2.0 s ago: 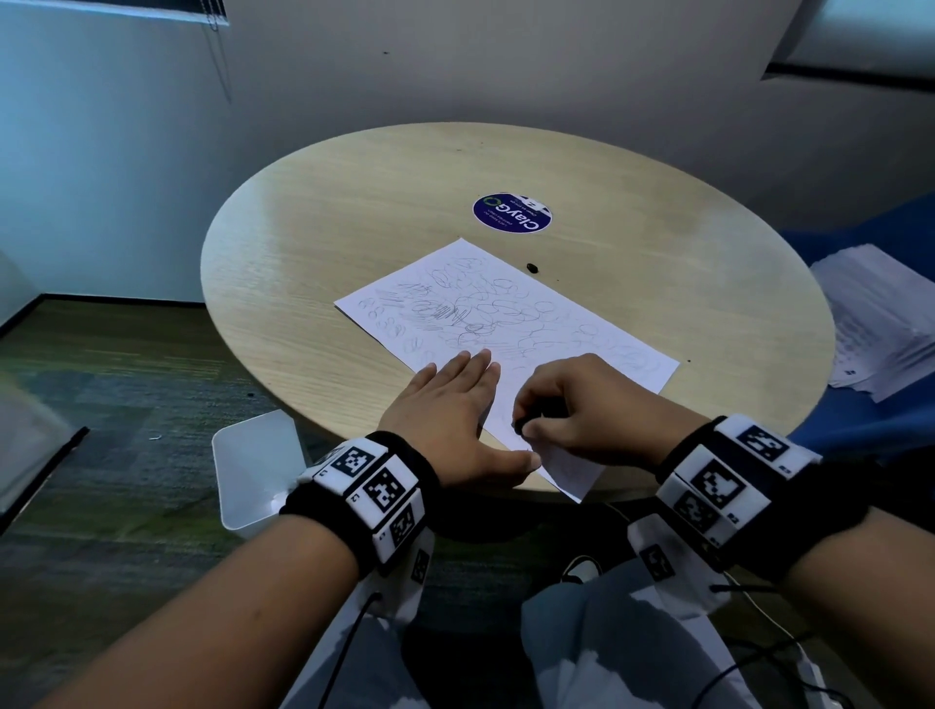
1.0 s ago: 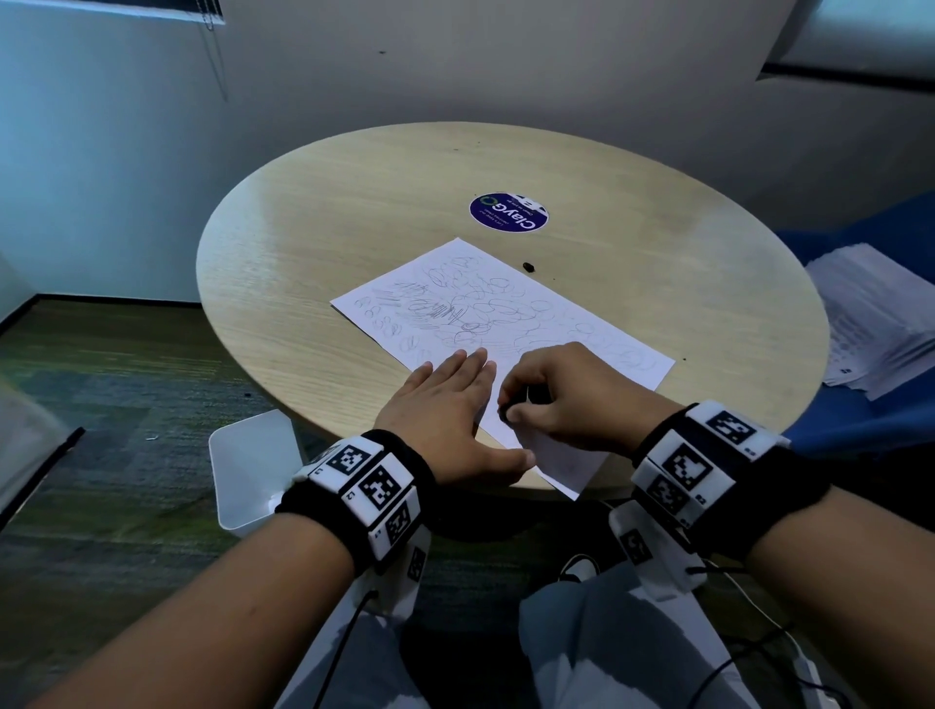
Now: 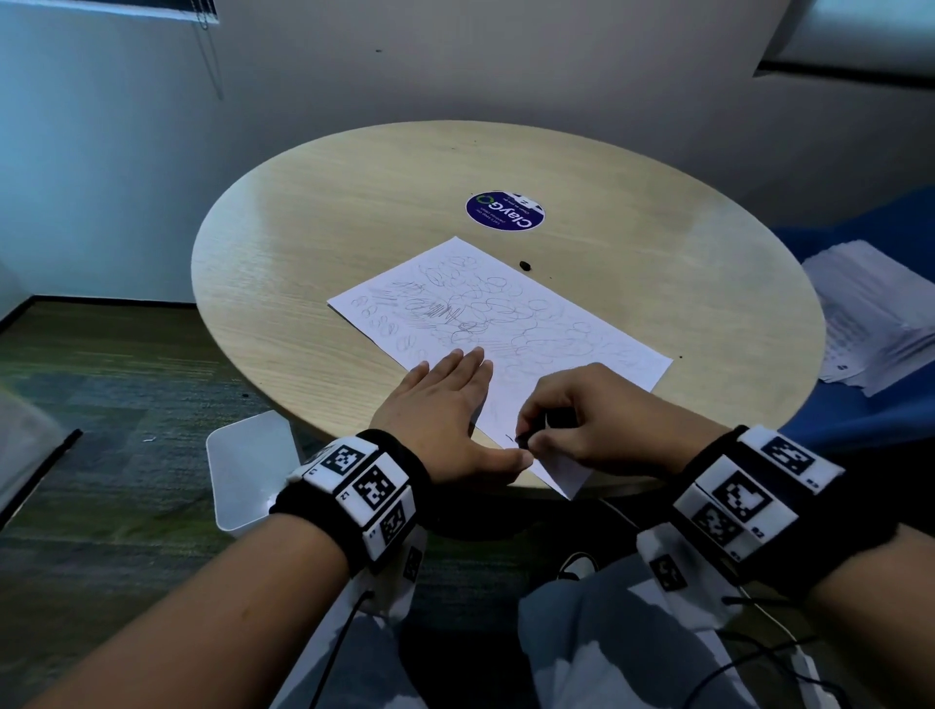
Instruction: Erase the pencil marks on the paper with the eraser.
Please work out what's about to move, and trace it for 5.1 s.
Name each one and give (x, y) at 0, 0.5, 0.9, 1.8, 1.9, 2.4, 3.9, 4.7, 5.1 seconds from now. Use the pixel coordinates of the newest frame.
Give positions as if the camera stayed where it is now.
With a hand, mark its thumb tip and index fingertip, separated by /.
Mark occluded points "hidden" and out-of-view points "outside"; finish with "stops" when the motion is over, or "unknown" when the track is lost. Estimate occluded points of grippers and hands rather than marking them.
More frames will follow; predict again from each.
small black eraser: (527, 436) (530, 434) (520, 420) (497, 394) (505, 417) (509, 430) (497, 395) (492, 389) (491, 388)
left hand: (530, 450)/(492, 346) (517, 422)/(491, 346) (519, 429)/(484, 342) (521, 438)/(485, 344) (521, 438)/(485, 344) (521, 439)/(485, 343) (521, 439)/(485, 341) (520, 440)/(491, 342) (521, 438)/(480, 331)
right hand: (534, 433)/(524, 433) (534, 435)/(524, 433) (524, 420)/(514, 419) (504, 400)/(493, 401) (513, 420)/(500, 419) (516, 425)/(504, 426) (503, 396)/(491, 399) (499, 389)/(488, 389) (497, 389)/(486, 390)

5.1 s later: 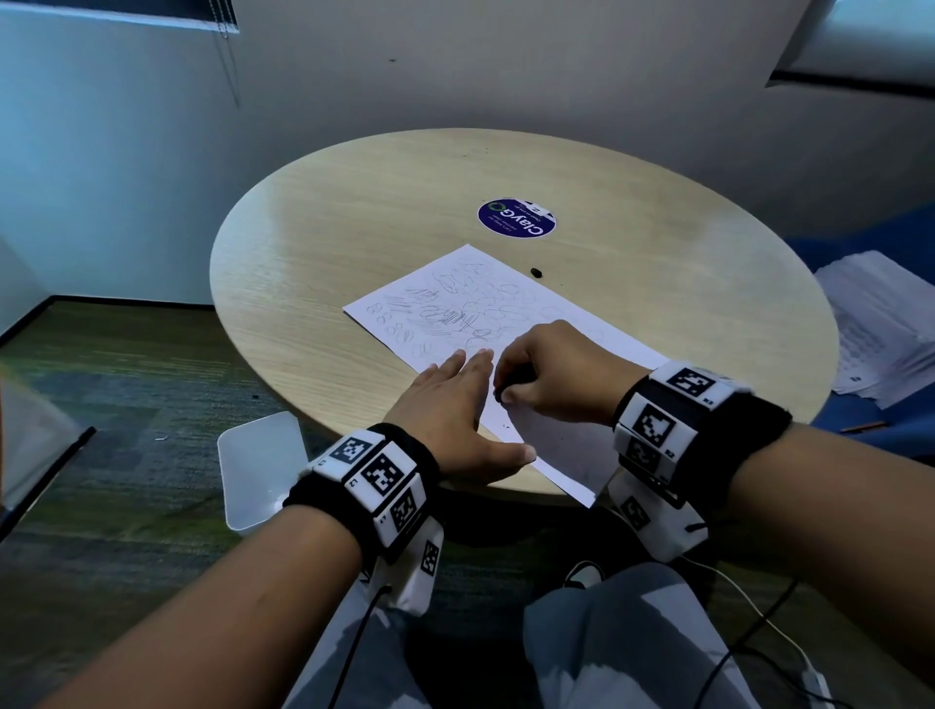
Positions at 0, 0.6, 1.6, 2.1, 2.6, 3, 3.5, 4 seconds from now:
white paper with pencil scribbles: (514, 352) (514, 353) (504, 367) stops
small black eraser: (503, 393) (495, 404) (580, 410) (556, 427) (561, 425) (547, 437) (573, 424) (556, 437)
left hand: (532, 444)/(492, 337) (530, 447)/(492, 339) (507, 405)/(512, 351) (524, 433)/(529, 376) (527, 433)/(530, 375) stops
right hand: (509, 395)/(497, 396) (507, 407)/(497, 408) (590, 412)/(575, 415) (561, 426)/(551, 429) (566, 428)/(551, 425) (556, 441)/(542, 440) (576, 431)/(563, 434) (564, 440)/(552, 444)

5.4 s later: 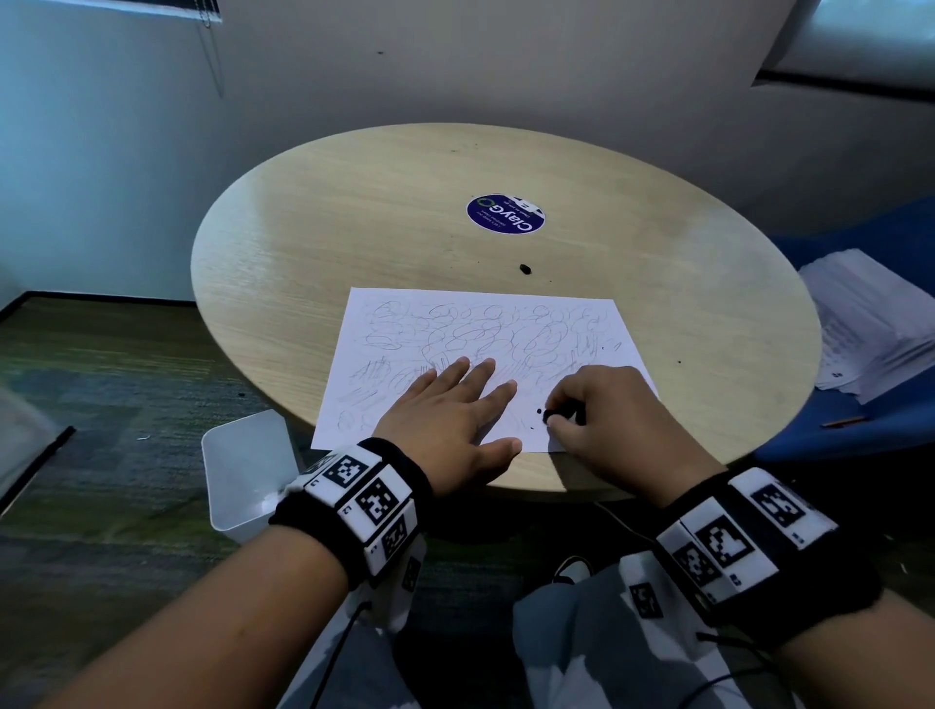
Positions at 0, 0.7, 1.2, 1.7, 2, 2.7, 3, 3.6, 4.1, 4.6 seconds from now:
small black eraser: (551, 415) (538, 416) (549, 397) (523, 421) (524, 419) (536, 426) (542, 423) (546, 409) (542, 408) (525, 423)
left hand: (519, 435)/(518, 370) (519, 436)/(518, 370) (518, 436)/(518, 370) (518, 435)/(516, 367) (519, 435)/(516, 367) (519, 436)/(514, 368) (518, 436)/(503, 360) (512, 434)/(489, 354) (500, 431)/(486, 356) (500, 434)/(486, 357)
right hand: (554, 415)/(544, 421) (544, 418)/(533, 423) (558, 396)/(545, 404) (535, 415)/(525, 420) (530, 416)/(520, 422) (548, 419)/(537, 423) (548, 423)/(538, 428) (550, 410)/(543, 412) (538, 414)/(529, 416) (529, 426)/(519, 430)

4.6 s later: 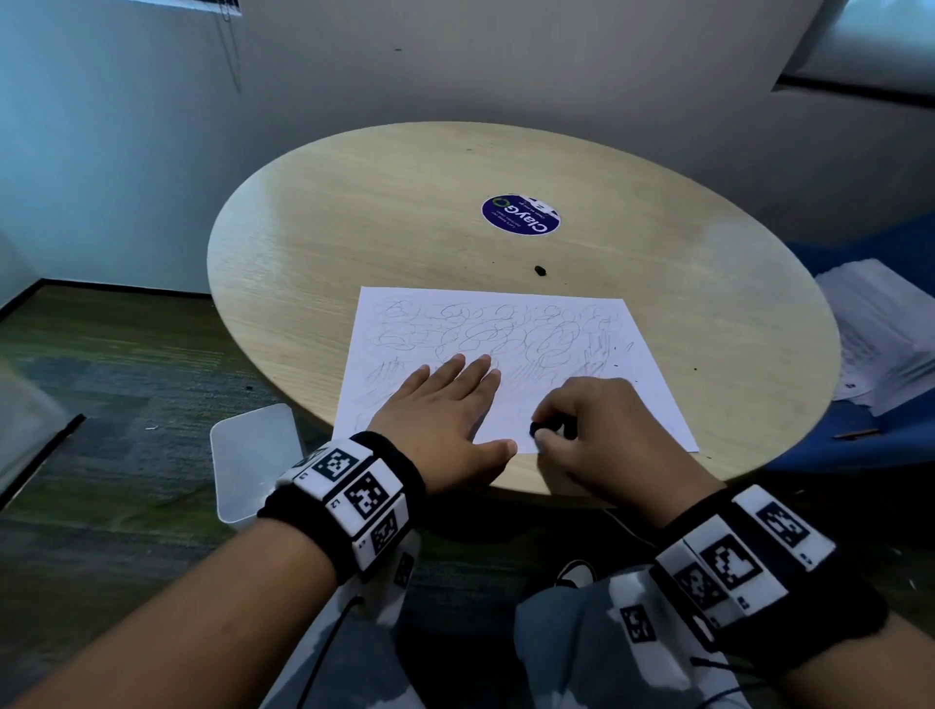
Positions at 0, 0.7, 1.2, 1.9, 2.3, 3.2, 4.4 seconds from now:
white paper with pencil scribbles: (503, 365) (522, 357) stops
small black eraser: (539, 427) (557, 418) (571, 402) (567, 416) (571, 405) (562, 401) (551, 399)
right hand: (544, 430)/(533, 434) (563, 420)/(555, 425) (574, 404)/(564, 408) (574, 415)/(566, 420) (574, 408)/(564, 412) (568, 404)/(558, 409) (559, 400)/(548, 407)

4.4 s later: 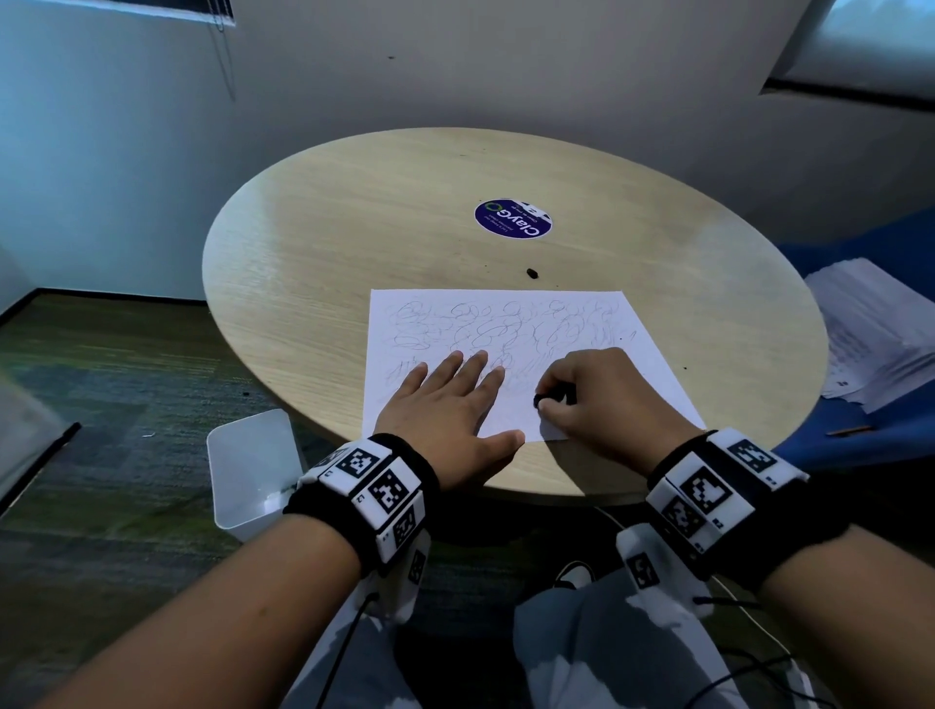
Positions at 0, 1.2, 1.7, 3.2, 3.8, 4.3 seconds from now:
small black eraser: (542, 399) (535, 423) (550, 420) (519, 415) stops
right hand: (550, 400)/(540, 407) (538, 424)/(532, 426) (554, 419)/(546, 423) (522, 416)/(514, 418) (528, 412)/(520, 415) (533, 412)/(524, 414)

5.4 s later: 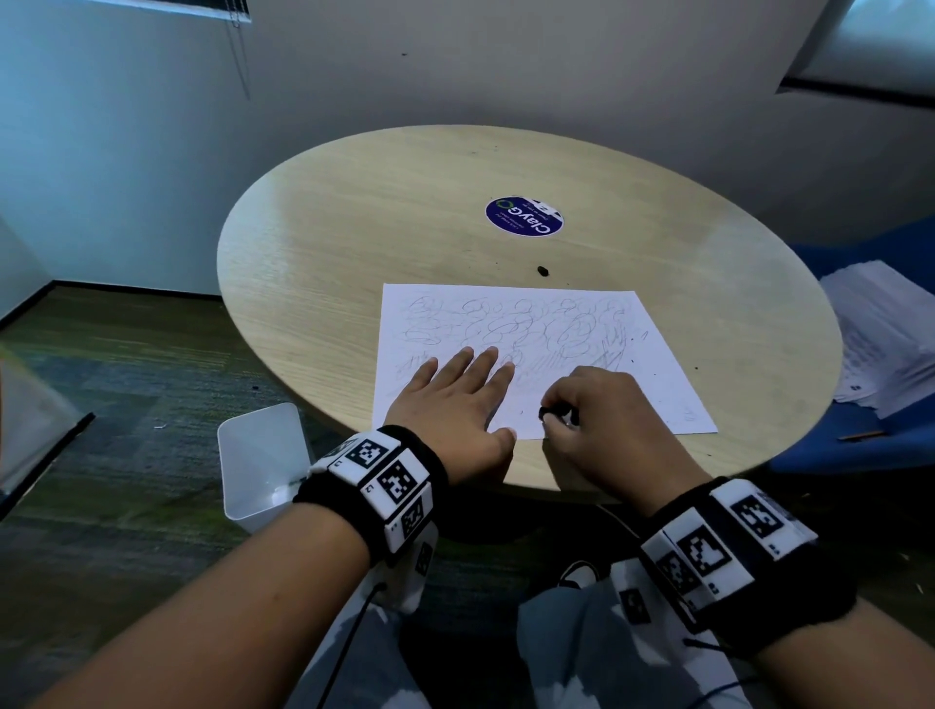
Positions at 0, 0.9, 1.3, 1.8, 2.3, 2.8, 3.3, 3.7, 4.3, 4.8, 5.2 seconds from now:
small black eraser: (548, 412) (559, 409) (544, 401) (523, 413) (537, 400) (524, 417) (545, 413) (502, 427) (504, 428) (526, 410) (505, 417)
left hand: (510, 419)/(513, 352) (498, 410)/(493, 347) (502, 417)/(497, 352) (502, 418)/(497, 352) (503, 417)/(497, 350) (503, 418)/(496, 351) (491, 416)/(487, 348) (492, 426)/(486, 352) stops
right hand: (546, 412)/(539, 416) (562, 406)/(553, 411) (538, 404)/(531, 408) (526, 413)/(518, 417) (531, 406)/(522, 409) (527, 417)/(519, 421) (547, 415)/(537, 419) (510, 426)/(504, 428) (508, 431)/(500, 436) (525, 414)/(518, 419) (506, 421)/(498, 424)

